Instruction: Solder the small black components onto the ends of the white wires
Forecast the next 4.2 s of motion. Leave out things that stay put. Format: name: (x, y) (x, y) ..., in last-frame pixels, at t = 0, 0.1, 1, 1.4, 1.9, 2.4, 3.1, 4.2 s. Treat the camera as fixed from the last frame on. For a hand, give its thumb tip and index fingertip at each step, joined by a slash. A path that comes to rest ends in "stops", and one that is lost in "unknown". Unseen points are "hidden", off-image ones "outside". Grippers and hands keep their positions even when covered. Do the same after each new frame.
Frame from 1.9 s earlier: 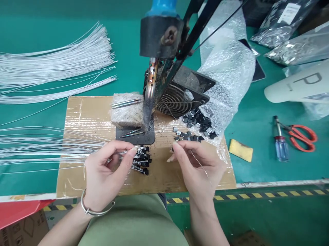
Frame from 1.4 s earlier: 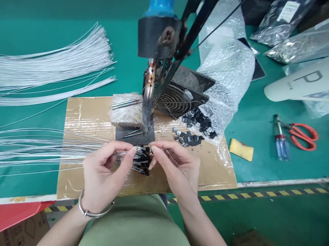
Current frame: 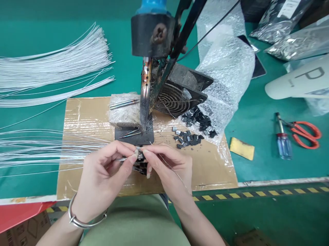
small black component: (140, 152) (140, 152) (140, 151) (140, 148) (142, 142) (141, 133) stops
thin silver solder wire: (175, 172) (175, 172) (173, 172) (176, 176) (177, 176) (178, 166) stops
pair of white wires: (122, 159) (122, 159) (123, 158) (123, 154) (124, 147) (123, 139) stops
left hand: (136, 156)/(139, 163) (136, 156)/(138, 163) (137, 154)/(139, 161) (137, 151)/(136, 156) (138, 145)/(137, 149) (138, 138)/(136, 141) (137, 135)/(136, 140) (136, 136)/(136, 139)
right hand: (144, 153)/(142, 151) (143, 153)/(141, 151) (149, 149)/(141, 148) (162, 153)/(160, 146) (154, 152)/(157, 161) (151, 144)/(157, 153) stops

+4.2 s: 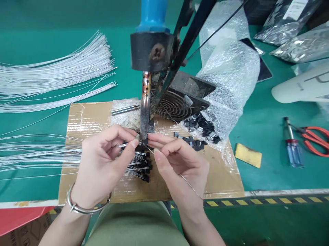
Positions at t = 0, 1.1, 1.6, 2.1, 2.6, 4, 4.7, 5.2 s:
thin silver solder wire: (181, 176) (181, 178) (180, 177) (179, 178) (179, 178) (178, 178) (176, 180) (175, 179)
right hand: (153, 151)/(158, 162) (152, 152)/(157, 163) (152, 152)/(156, 162) (152, 153)/(156, 162) (152, 152)/(156, 161) (151, 152)/(154, 161) (151, 154)/(154, 162) (150, 154)/(151, 160)

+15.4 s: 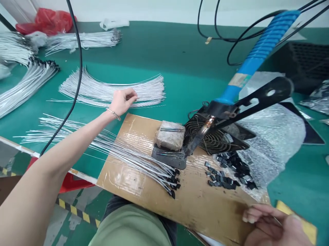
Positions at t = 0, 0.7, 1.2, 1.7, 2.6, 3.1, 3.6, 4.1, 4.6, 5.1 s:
thin silver solder wire: hidden hidden (195, 215) (196, 204) (201, 210) (207, 204) (228, 201) (210, 188) (211, 188) (205, 182)
pair of white wires: (126, 104) (96, 142) (106, 166) (117, 166) (122, 157) (164, 175) (167, 165) (169, 163) (170, 166) (170, 166)
left hand: (138, 99)/(137, 101) (110, 148)/(109, 148) (121, 168)/(122, 172) (134, 173)/(131, 178) (140, 163)/(142, 161) (177, 179)/(176, 185) (177, 169)/(176, 172) stops

